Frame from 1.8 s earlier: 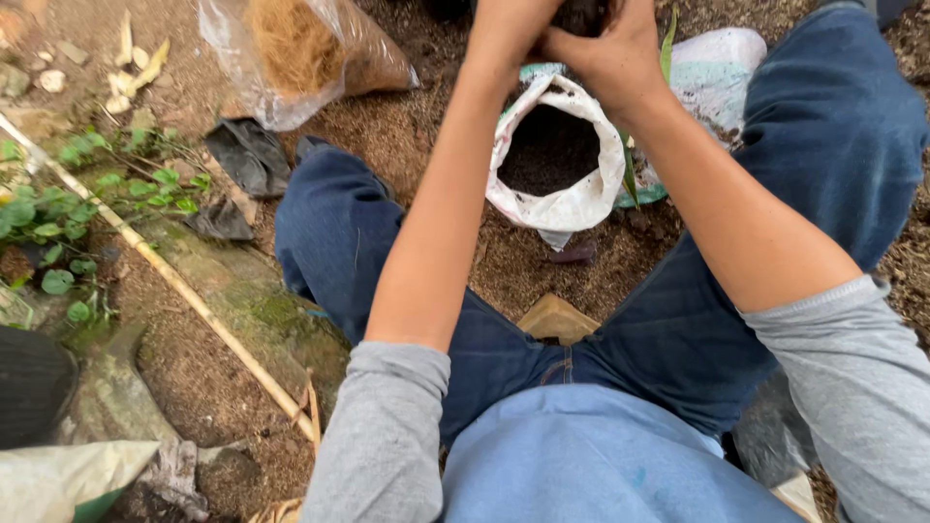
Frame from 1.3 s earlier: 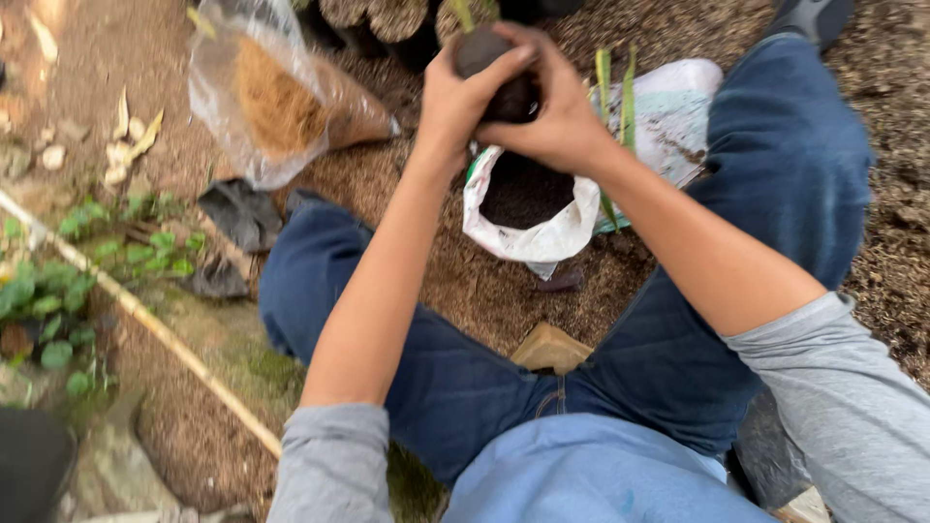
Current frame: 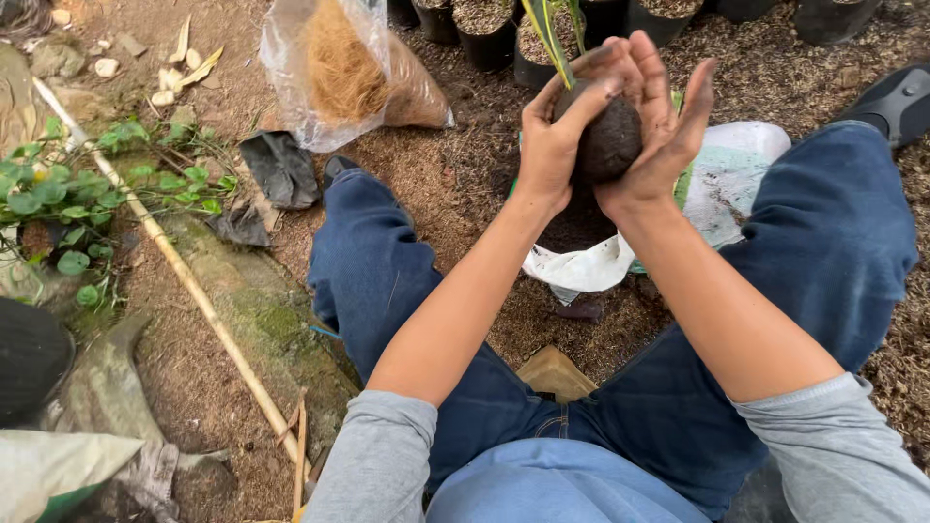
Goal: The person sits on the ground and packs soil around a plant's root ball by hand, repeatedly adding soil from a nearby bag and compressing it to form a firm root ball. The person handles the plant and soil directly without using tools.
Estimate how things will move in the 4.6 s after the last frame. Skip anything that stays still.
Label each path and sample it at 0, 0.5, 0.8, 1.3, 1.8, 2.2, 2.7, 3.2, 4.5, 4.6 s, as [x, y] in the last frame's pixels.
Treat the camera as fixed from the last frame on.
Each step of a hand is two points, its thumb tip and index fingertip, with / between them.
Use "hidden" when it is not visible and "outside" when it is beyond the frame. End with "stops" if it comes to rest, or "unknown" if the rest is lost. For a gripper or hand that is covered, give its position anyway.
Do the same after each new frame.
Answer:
soil root ball with snake plant leaf: [602, 134] [578, 165] [571, 166] [572, 166] [587, 185] [569, 167] [561, 129] [522, 159] [530, 162] [533, 161]
left hand: [596, 91]/[602, 63] [575, 130]/[577, 112] [578, 127]/[576, 119] [574, 108]/[578, 105] [573, 138]/[581, 137] [533, 115]/[561, 120] [552, 122]/[540, 86] [539, 137]/[514, 115] [542, 138]/[526, 122] [543, 138]/[527, 122]
right hand: [713, 82]/[631, 40] [664, 114]/[590, 89] [656, 107]/[577, 91] [680, 107]/[606, 81] [662, 134]/[602, 101] [647, 148]/[625, 82] [603, 137]/[596, 96] [580, 154]/[570, 176] [586, 202]/[587, 192] [586, 203]/[587, 194]

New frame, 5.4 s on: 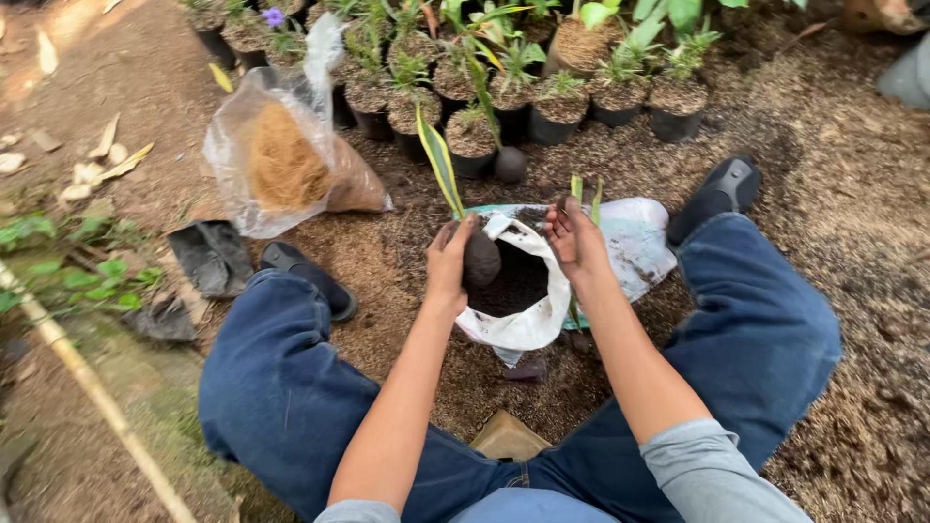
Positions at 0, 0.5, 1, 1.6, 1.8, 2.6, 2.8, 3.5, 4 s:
soil root ball with snake plant leaf: [478, 256] [468, 262] [465, 252] [467, 252] [464, 248] [461, 246] [462, 246] [469, 250] [499, 259]
left hand: [474, 217]/[473, 216] [473, 222]/[475, 223] [461, 214]/[471, 220] [461, 216]/[466, 220] [459, 212]/[460, 218] [452, 208]/[459, 207] [454, 211]/[457, 208] [460, 211]/[470, 210] [492, 226]/[501, 220]
right hand: [568, 181]/[554, 187] [567, 179]/[554, 178] [569, 188]/[560, 190] [585, 193]/[572, 197] [581, 196]/[571, 198] [565, 194]/[553, 199] [565, 196]/[557, 198] [488, 230]/[479, 228] [516, 214]/[497, 206]

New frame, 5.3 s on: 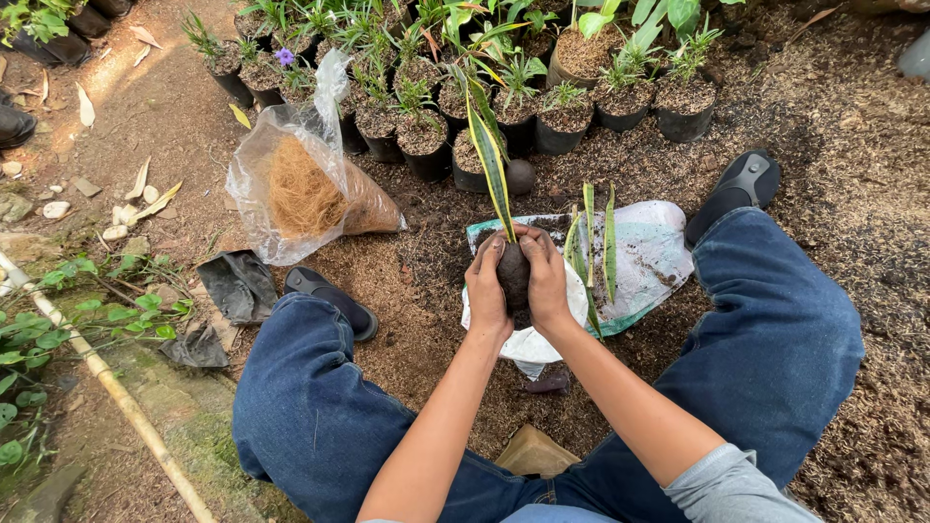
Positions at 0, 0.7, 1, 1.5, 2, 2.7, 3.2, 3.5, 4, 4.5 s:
soil root ball with snake plant leaf: [513, 272] [479, 264] [486, 263] [487, 264] [488, 270] [488, 267] [494, 267] [494, 269] [492, 266] [493, 260]
left hand: [494, 241]/[509, 231] [468, 237]/[469, 232] [477, 236]/[477, 233] [479, 236]/[480, 233] [480, 239]/[483, 238] [482, 238]/[484, 232] [493, 239]/[493, 233] [491, 238]/[491, 233] [483, 232]/[488, 227] [488, 232]/[491, 221]
right hand: [526, 237]/[511, 229] [513, 293]/[512, 264] [528, 293]/[519, 276] [531, 290]/[521, 281] [513, 266]/[513, 256] [520, 294]/[514, 271] [482, 299]/[470, 275] [473, 285]/[464, 256] [485, 279]/[481, 268] [514, 224]/[508, 215]

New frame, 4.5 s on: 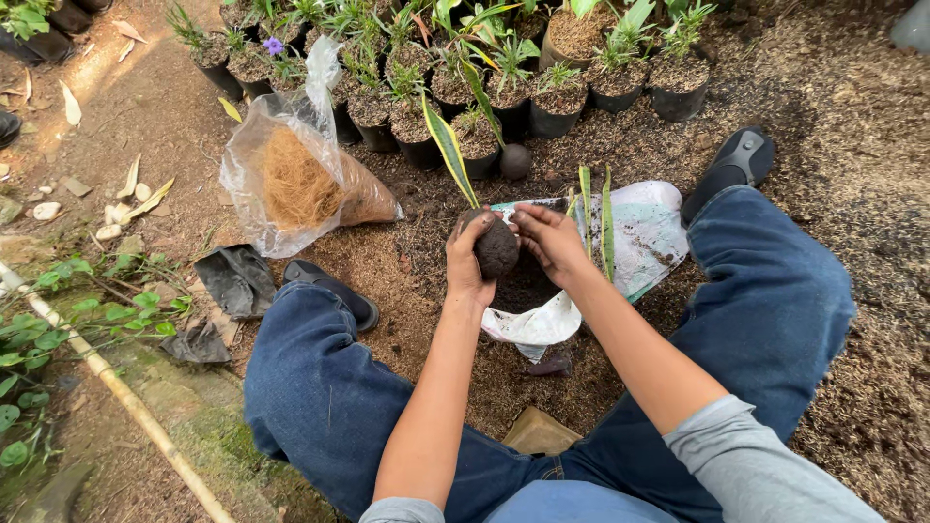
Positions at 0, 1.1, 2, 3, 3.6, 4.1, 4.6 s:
soil root ball with snake plant leaf: [493, 244] [492, 231] [470, 240] stops
left hand: [487, 216]/[489, 205] [459, 216]/[488, 199] [439, 213]/[467, 208] [448, 220]/[470, 200] [447, 216]/[469, 205] [440, 217]/[478, 207] [435, 219]/[473, 207]
right hand: [513, 208]/[506, 199] [538, 196]/[526, 202] [535, 194]/[526, 194] [544, 184]/[537, 185] [543, 190]/[538, 188] [536, 194]/[534, 188] [525, 203]/[522, 196]

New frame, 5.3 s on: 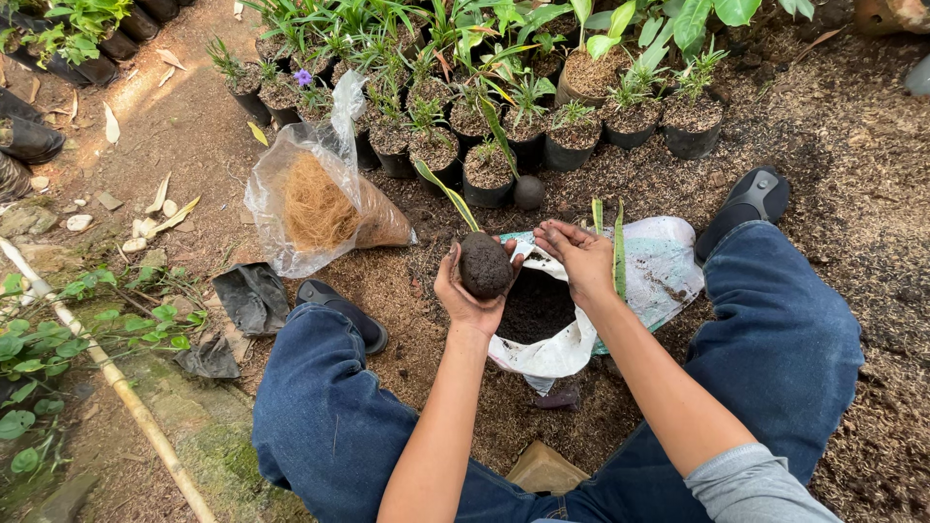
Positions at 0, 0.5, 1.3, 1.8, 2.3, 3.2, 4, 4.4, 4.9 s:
left hand: [451, 246]/[483, 236] [453, 243]/[470, 240] [472, 242]/[486, 237] [462, 239]/[491, 246] [473, 243]/[495, 236] [469, 241]/[491, 231] [451, 240]/[482, 237] [456, 241]/[482, 237] [459, 241]/[481, 238]
right hand: [548, 227]/[546, 220] [579, 214]/[576, 218] [577, 206]/[568, 212] [559, 211]/[550, 219] [555, 218]/[551, 212] [560, 216]/[558, 214] [554, 215]/[547, 215] [559, 216]/[553, 210] [602, 206]/[598, 216]

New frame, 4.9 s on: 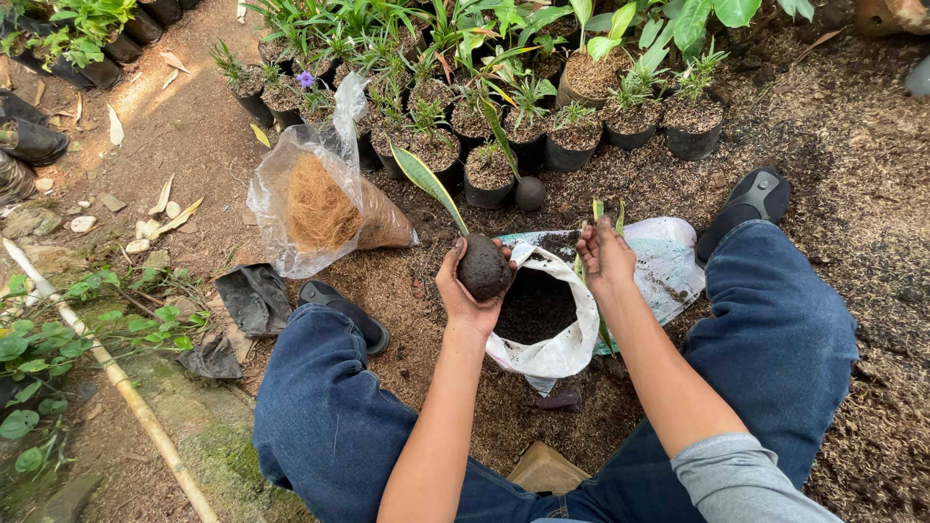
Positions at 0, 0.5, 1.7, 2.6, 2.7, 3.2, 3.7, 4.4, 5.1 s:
soil root ball with snake plant leaf: [482, 267] [491, 270] [514, 280] [522, 284] [523, 285] [522, 280] [525, 280] [530, 283] [514, 273]
left hand: [460, 241]/[482, 238] [464, 257]/[489, 250] [500, 252]/[514, 249] [488, 259]/[493, 226] [491, 259]/[492, 225] [486, 249]/[498, 223] [500, 252]/[511, 226] [507, 253]/[515, 226] [530, 262]/[521, 242]
right hand: [602, 207]/[599, 217] [528, 257]/[504, 238] [526, 241]/[511, 233] [502, 266]/[506, 260] [504, 265]/[507, 260] [541, 248]/[517, 250] [536, 249]/[518, 249] [535, 253]/[523, 257] [570, 245]/[557, 195]

